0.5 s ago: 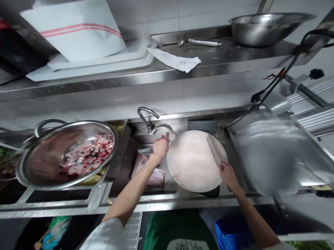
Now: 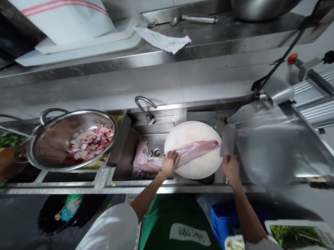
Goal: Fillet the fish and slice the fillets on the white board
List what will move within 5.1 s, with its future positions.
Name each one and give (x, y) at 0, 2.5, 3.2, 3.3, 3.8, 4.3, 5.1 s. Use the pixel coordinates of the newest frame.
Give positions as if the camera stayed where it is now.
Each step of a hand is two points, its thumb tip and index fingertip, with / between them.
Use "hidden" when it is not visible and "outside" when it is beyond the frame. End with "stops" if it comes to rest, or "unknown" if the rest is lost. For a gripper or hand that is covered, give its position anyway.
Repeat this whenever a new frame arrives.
steel cleaver: (228, 141) hidden (205, 131) (192, 132) (177, 136) (175, 136) (193, 146)
long pink fish fillet: (189, 152) (198, 146) (186, 164) (186, 161) stops
left hand: (177, 158)/(178, 154) (187, 146)/(197, 146) (167, 152)/(167, 154) (168, 150)/(166, 150) (169, 151)/(169, 150) (171, 152)/(171, 152) (171, 152)/(169, 153)

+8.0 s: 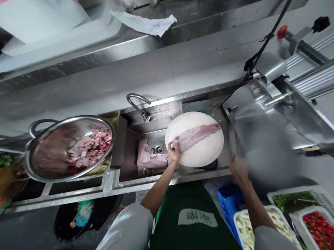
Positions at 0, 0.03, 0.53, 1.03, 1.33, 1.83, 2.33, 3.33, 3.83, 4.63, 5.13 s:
steel cleaver: (232, 139) (231, 138) (183, 138) (181, 136) (179, 131) (198, 142) (197, 141) (196, 124) (197, 128) (208, 122) (210, 132)
left hand: (177, 139)/(173, 142) (178, 142)/(174, 144) (181, 149)/(181, 146) (182, 149)/(182, 146) (182, 148)/(183, 145) (182, 143)/(183, 142) (188, 144)/(190, 139) (190, 138)/(191, 137) (194, 138)/(195, 135) (198, 132)/(199, 132) (205, 133)/(206, 132)
right hand: (231, 156)/(230, 159) (231, 156)/(230, 159) (191, 152)/(192, 151) (189, 152)/(190, 151) (186, 145)/(188, 146) (208, 159)/(210, 161) (205, 154)/(207, 157) (203, 138)/(204, 139) (205, 143)/(206, 143) (214, 135)/(215, 136) (216, 144)/(215, 145)

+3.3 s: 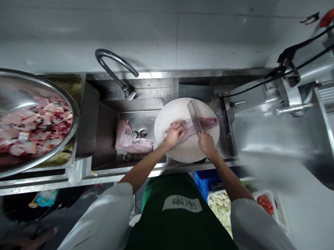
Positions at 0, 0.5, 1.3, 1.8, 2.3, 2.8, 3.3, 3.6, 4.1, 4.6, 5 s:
steel cleaver: (194, 117) (195, 121) (208, 116) (207, 127) (211, 111) (175, 147) (183, 137) (182, 144) (172, 126) (171, 134) (171, 132)
left hand: (185, 132)/(186, 129) (189, 131)/(190, 128) (195, 126)/(196, 125) (201, 127)/(202, 126) (170, 132)/(169, 131) (137, 139)/(134, 144) (164, 142)/(165, 142) (174, 141)/(177, 141) (154, 143)/(157, 142) (173, 142)/(175, 142) (148, 147)/(150, 147)
right hand: (200, 134)/(201, 135) (201, 139)/(201, 139) (212, 133)/(212, 133) (212, 142)/(209, 142) (213, 128)/(212, 129) (186, 160)/(186, 160) (191, 153)/(191, 152) (189, 160)/(188, 159) (181, 145)/(181, 144) (181, 153)/(181, 148) (180, 151)/(181, 149)

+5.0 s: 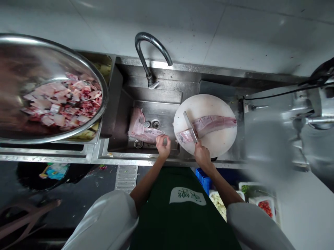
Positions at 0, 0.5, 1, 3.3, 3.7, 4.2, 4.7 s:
steel cleaver: (190, 127) (191, 123) (195, 133) (186, 122) (193, 114) (212, 116) (234, 149)
long pink fish fillet: (206, 125) (207, 124) (209, 125) (206, 124) (216, 124) stops
left hand: (168, 138)/(169, 138) (179, 139)/(180, 138) (189, 140)/(191, 137) (178, 138)/(179, 137) (172, 136)/(175, 135) (186, 131)/(187, 131) (199, 136)/(201, 125)
right hand: (197, 146)/(198, 145) (196, 141)/(196, 141) (201, 152)/(200, 150) (192, 139)/(192, 138) (192, 138)/(193, 136) (211, 135)/(211, 136) (229, 162)/(226, 163)

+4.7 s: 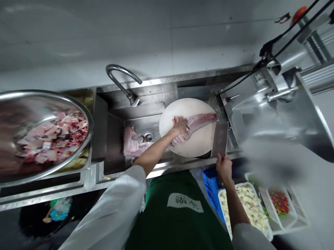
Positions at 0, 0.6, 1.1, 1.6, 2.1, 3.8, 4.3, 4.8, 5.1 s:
steel cleaver: (220, 139) (172, 140) (188, 129) (170, 125) hidden (172, 123) (178, 117) (231, 142) (209, 144)
pink fish fillet section: (183, 128) (154, 112) (172, 135) (171, 139) (170, 140) (179, 138) stops
left hand: (186, 136)/(187, 126) (153, 113)/(150, 115) (170, 135)/(165, 135) (166, 140)/(162, 142) (167, 140)/(163, 143) (161, 143)/(162, 142) (175, 143)/(177, 143) unknown
right hand: (218, 153)/(217, 155) (185, 156)/(185, 156) (196, 140)/(196, 140) (181, 136)/(181, 137) unknown

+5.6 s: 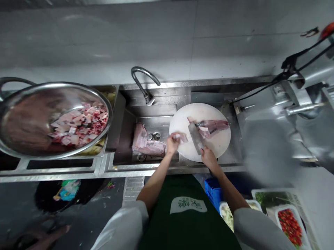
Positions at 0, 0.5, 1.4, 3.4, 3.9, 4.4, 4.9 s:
steel cleaver: (196, 138) (183, 129) (173, 126) (205, 147) (199, 135) (185, 132) (187, 133)
small pink fish chunk: (181, 138) (178, 141) (175, 144) hidden hidden hidden hidden
pink fish fillet section: hidden hidden hidden (184, 112) (180, 139) (178, 141) (180, 143)
left hand: (178, 134)/(174, 134) (175, 142)/(175, 142) (171, 144)/(173, 144) (189, 113)/(185, 111) (178, 134)/(175, 137) (176, 144)/(176, 143) (178, 145)/(179, 145)
right hand: (201, 151)/(201, 152) (189, 142)/(188, 143) (182, 145)/(182, 146) (210, 167)/(208, 167) (203, 149)/(203, 149) (191, 146)/(190, 147) (187, 150)/(188, 151)

